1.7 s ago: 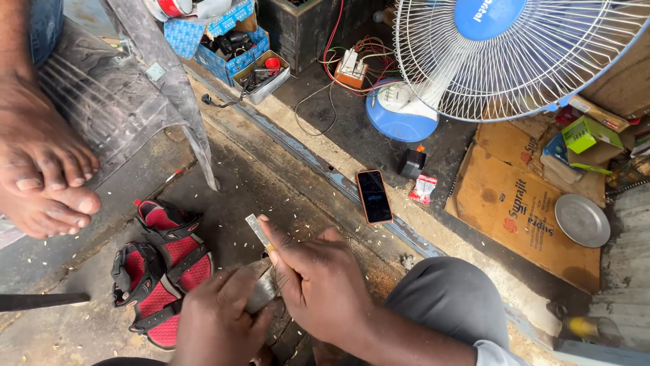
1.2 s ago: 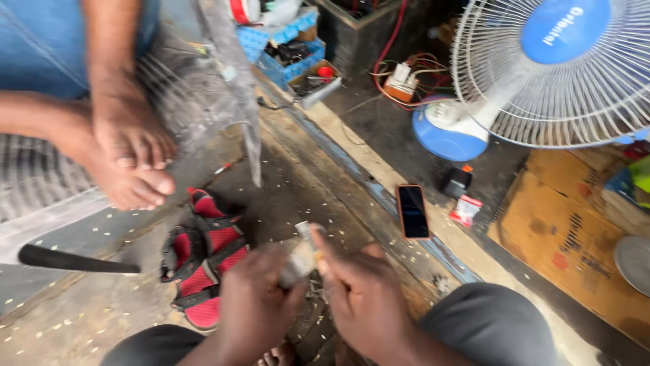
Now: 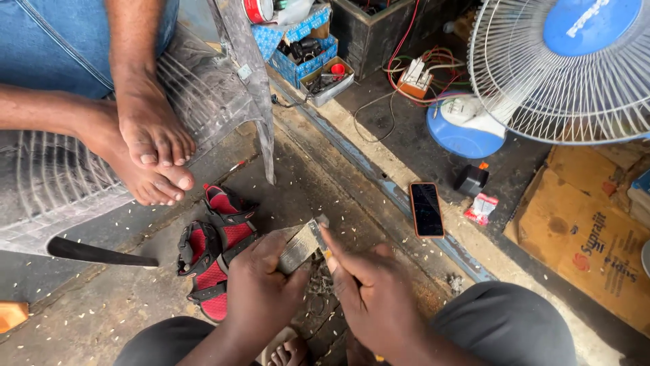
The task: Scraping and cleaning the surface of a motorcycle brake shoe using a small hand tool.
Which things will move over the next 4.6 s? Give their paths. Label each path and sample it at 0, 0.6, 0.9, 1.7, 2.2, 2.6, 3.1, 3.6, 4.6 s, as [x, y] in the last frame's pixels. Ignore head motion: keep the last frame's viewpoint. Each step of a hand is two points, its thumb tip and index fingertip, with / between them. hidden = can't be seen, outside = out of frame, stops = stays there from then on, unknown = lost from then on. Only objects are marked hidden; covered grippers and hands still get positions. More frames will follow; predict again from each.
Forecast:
motorcycle brake shoe: [300, 249] [304, 255] [302, 250] [301, 249] [309, 259] [314, 264] [316, 266] [314, 262] [323, 274]
left hand: [309, 270]/[305, 241] [311, 277]/[309, 242] [310, 272]/[308, 239] [315, 263]/[316, 257] [314, 279]/[307, 253] [316, 283]/[308, 258] [318, 290]/[307, 263] [316, 285]/[305, 261] [323, 293]/[315, 266]

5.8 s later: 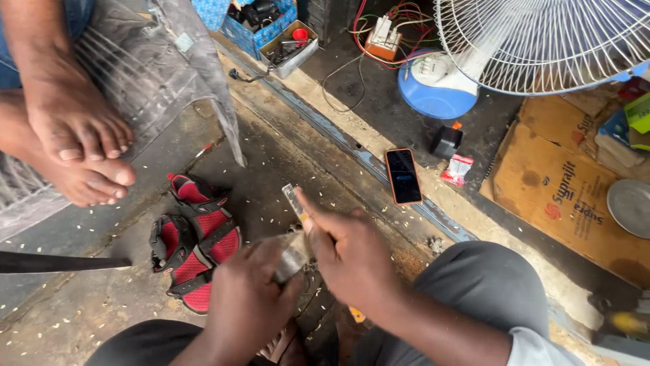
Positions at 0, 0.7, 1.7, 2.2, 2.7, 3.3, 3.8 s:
motorcycle brake shoe: [291, 256] [272, 246] [260, 233] [285, 246] [286, 246] [285, 248] [269, 236]
orange-yellow utility knife: [304, 217] [294, 226] [290, 231] [300, 220] [301, 223] [302, 220] [292, 240]
left hand: [292, 270]/[283, 244] [283, 259]/[275, 236] [271, 254]/[261, 222] [284, 263]/[279, 228] [287, 263]/[281, 234] [285, 265]/[276, 230] [280, 259]/[273, 234]
right hand: [308, 233]/[294, 194] [301, 242]/[286, 205] [302, 240]/[288, 198] stops

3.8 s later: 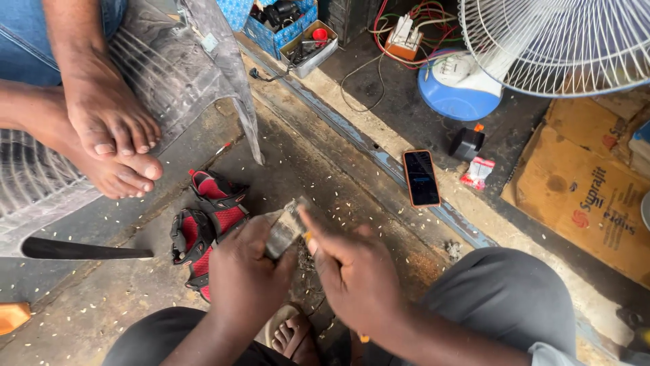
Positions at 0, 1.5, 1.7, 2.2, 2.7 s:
motorcycle brake shoe: [284, 231] [290, 237] [285, 224] [287, 220] [304, 247]
orange-yellow utility knife: [308, 236] hidden hidden hidden [461, 156]
left hand: [294, 254]/[288, 229] [294, 255]/[280, 229] [292, 250]/[280, 230] [294, 245]/[279, 224] [302, 268]/[298, 235]
right hand: [317, 236]/[307, 198] [322, 258]/[308, 207] [323, 253]/[308, 210] [322, 250]/[305, 210] [445, 140]/[447, 124]

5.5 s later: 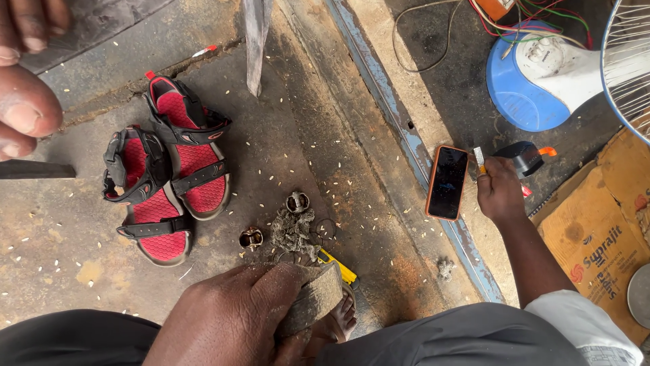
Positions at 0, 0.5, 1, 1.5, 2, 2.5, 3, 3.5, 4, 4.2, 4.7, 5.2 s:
motorcycle brake shoe: hidden hidden [313, 292] [294, 238] [289, 236] [287, 232] [272, 216] [270, 212] [272, 219] [273, 222] [273, 217] [264, 212]
orange-yellow utility knife: [482, 169] [482, 169] [486, 158] [358, 232] [338, 223] [334, 227] [307, 259] [306, 268] [311, 253] [311, 237] [309, 238] [310, 233]
right hand: [485, 175]/[484, 165] [483, 174]/[482, 172] [489, 166]/[489, 166] [378, 253]/[375, 210] [342, 247]/[344, 173] [338, 250]/[340, 191] [316, 271]/[321, 206] [312, 279]/[312, 220] [315, 274]/[317, 214] [314, 277]/[322, 212] [311, 273]/[321, 210] [309, 278]/[318, 211]

